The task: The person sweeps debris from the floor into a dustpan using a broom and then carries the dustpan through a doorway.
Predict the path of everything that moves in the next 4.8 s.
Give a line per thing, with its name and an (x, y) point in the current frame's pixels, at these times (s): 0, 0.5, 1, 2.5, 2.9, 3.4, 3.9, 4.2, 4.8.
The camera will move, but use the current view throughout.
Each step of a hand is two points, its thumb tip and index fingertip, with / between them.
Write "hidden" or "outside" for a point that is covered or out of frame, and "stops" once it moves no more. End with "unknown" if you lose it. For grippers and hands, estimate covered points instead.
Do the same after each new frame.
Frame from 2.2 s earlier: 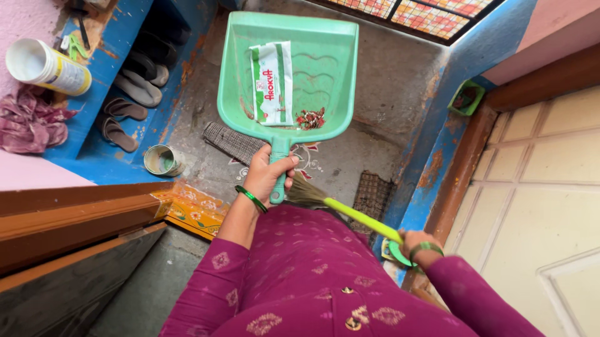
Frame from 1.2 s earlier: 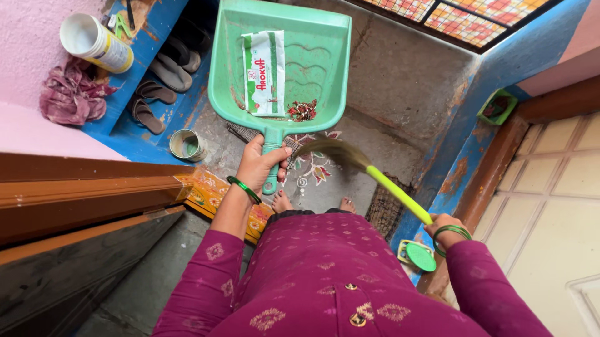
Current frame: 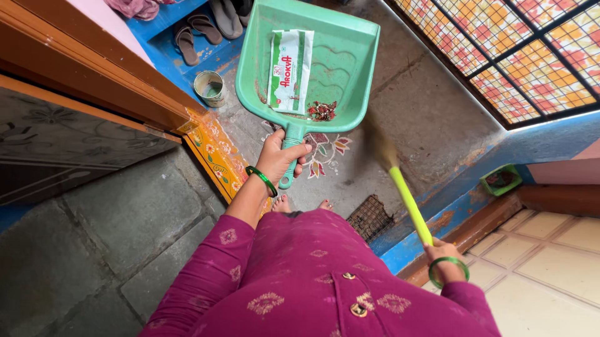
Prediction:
green plastic dustpan: (306, 73) (294, 81) (283, 79) (260, 75) (265, 78) (263, 79) (270, 77) (268, 74) (279, 73)
grass broom with lime-green handle: (397, 178) (305, 187) (370, 192) (302, 172) (319, 182) (400, 168) (314, 198) (372, 185) (338, 184)
left hand: (309, 147)/(302, 143) (300, 151)/(293, 148) (291, 153)/(285, 149) (277, 147)/(270, 145) (278, 151)/(272, 149) (278, 151)/(271, 149) (283, 151)/(276, 148) (281, 150)/(273, 147) (286, 150)/(279, 146)
right hand: (424, 249)/(431, 241) (353, 217)/(351, 211) (419, 244)/(422, 237) (337, 206)/(339, 202) (371, 211)/(371, 207) (437, 215)/(447, 212) (368, 231)/(370, 221) (420, 228)/(429, 225) (379, 232)/(385, 235)

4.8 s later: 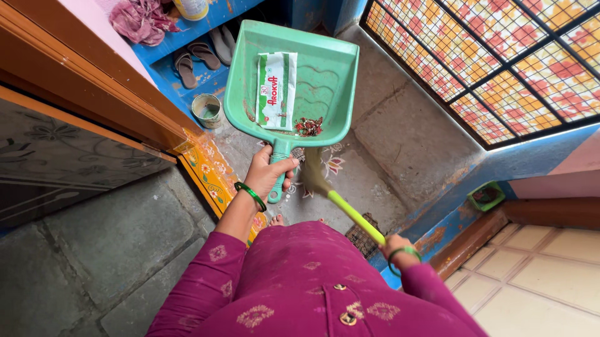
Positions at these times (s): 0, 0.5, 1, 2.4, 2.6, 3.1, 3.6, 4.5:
green plastic dustpan: (292, 91) (285, 89) (303, 82) (357, 1) (353, 6) (319, 2) (310, 7) outside
grass broom with lime-green handle: (337, 199) (352, 161) (339, 169) (376, 149) (393, 135) (356, 132) (346, 124) (349, 126)
left hand: (296, 161)/(289, 158) (289, 161)/(281, 158) (295, 150)/(288, 147) (357, 75)/(349, 73) (357, 75)/(349, 75) (332, 73)/(323, 74) (324, 73)/(317, 75) (332, 68)/(324, 70)
right hand: (379, 246)/(385, 249) (375, 222)/(381, 216) (374, 215)/(380, 211) (403, 197)/(407, 196) (414, 194)/(419, 193) (394, 189)/(400, 177) (388, 173)/(393, 161) (393, 181)/(397, 168)

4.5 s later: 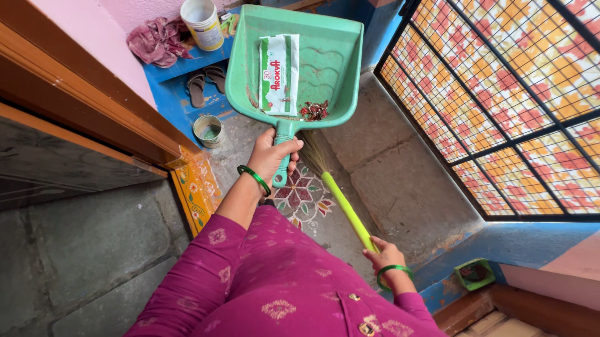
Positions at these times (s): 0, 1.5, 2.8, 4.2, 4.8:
green plastic dustpan: (294, 75) (260, 69) (295, 87) stops
grass broom with lime-green handle: (331, 183) (325, 193) (338, 184) (284, 168) (299, 191)
left hand: (300, 141)/(294, 140) (254, 136)/(248, 134) (256, 147)/(255, 142) (259, 137)/(257, 133) (257, 142)/(256, 137)
right hand: (364, 251)/(373, 236) (336, 241)/(338, 242) (327, 223)/(331, 231) (287, 238)/(298, 236) (309, 254)/(321, 256)

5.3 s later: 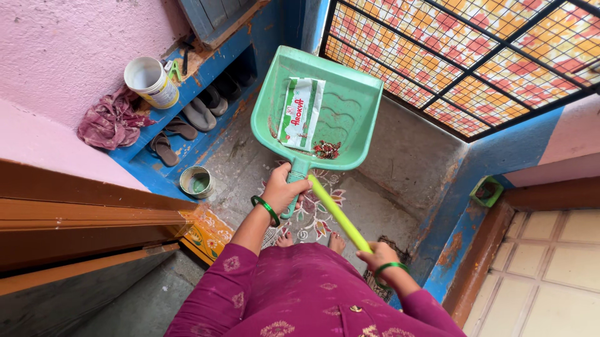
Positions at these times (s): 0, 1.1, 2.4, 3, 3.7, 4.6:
green plastic dustpan: (316, 116) (217, 136) (197, 135) (192, 131) (200, 125) (224, 128)
grass broom with lime-green handle: (318, 188) (308, 179) (263, 186) (320, 161) (269, 196) (305, 185)
left hand: (310, 182)/(304, 178) (244, 188)/(239, 188) (234, 184)/(229, 185) (228, 183)/(223, 182) (233, 178)/(229, 179) (250, 181)/(245, 181)
right hand: (357, 254)/(361, 251) (352, 246)/(358, 240) (316, 226)/(321, 219) (355, 195)/(367, 193) (314, 215)/(316, 208) (357, 242)/(361, 236)

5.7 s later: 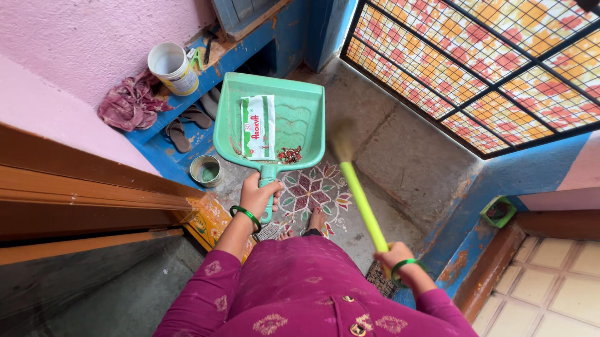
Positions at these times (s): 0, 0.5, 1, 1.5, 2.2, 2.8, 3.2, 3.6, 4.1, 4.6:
green plastic dustpan: (271, 126) (270, 126) (251, 123) (252, 111) (292, 78) (314, 61) (314, 39) (332, 23) (347, 19) (343, 18)
grass broom with lime-green handle: (350, 174) (313, 202) (358, 164) (287, 199) (372, 138) (350, 132) (371, 118) (329, 106) (371, 120) (354, 102)
left hand: (282, 184)/(276, 182) (278, 186)/(273, 184) (264, 181)/(259, 180) (271, 169)/(265, 168) (310, 132)/(305, 133) (329, 114)/(323, 115) (324, 91)/(318, 92) (329, 74)/(324, 75) (336, 67)/(331, 68) (336, 64)/(331, 67)
right hand: (374, 248)/(378, 253) (364, 235)/(372, 232) (373, 224)/(385, 233) (334, 221)/(338, 214) (407, 192)/(413, 201) (393, 159)/(403, 157) (399, 159)/(400, 170) (349, 137)/(358, 140) (382, 156)/(383, 165) (364, 134)/(370, 142)

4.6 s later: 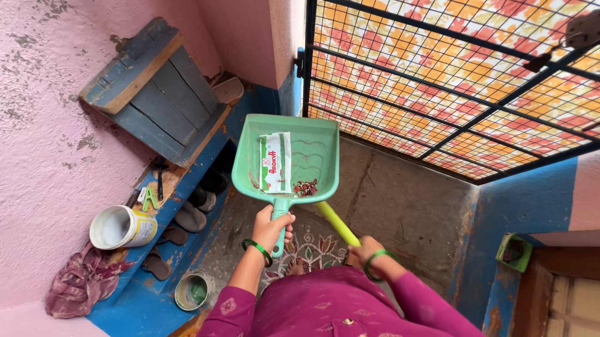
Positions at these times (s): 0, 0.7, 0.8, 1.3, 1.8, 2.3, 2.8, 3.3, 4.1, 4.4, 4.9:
green plastic dustpan: (286, 162) (278, 168) (277, 168) (292, 166) (292, 170) (311, 172) (343, 201) (373, 243) (389, 249) (403, 246) (396, 248)
grass broom with lime-green handle: (327, 211) (353, 182) (360, 186) (373, 205) (357, 211) (364, 208) (381, 233) (427, 265) (465, 277) (458, 282) (436, 283)
left hand: (292, 216)/(288, 216) (283, 222)/(280, 221) (283, 223)/(279, 222) (292, 220)/(288, 219) (290, 224)/(286, 223) (308, 227)/(304, 225) (346, 262)/(340, 259) (384, 307)/(377, 303) (395, 316)/(388, 312) (405, 311)/(398, 307) (401, 312)/(393, 307)
right hand: (348, 248)/(357, 254) (374, 214)/(375, 219) (383, 220)/(383, 226) (368, 256)/(365, 262) (376, 253)/(378, 258) (385, 288)/(385, 291) (412, 281)/(412, 285) outside outside outside outside

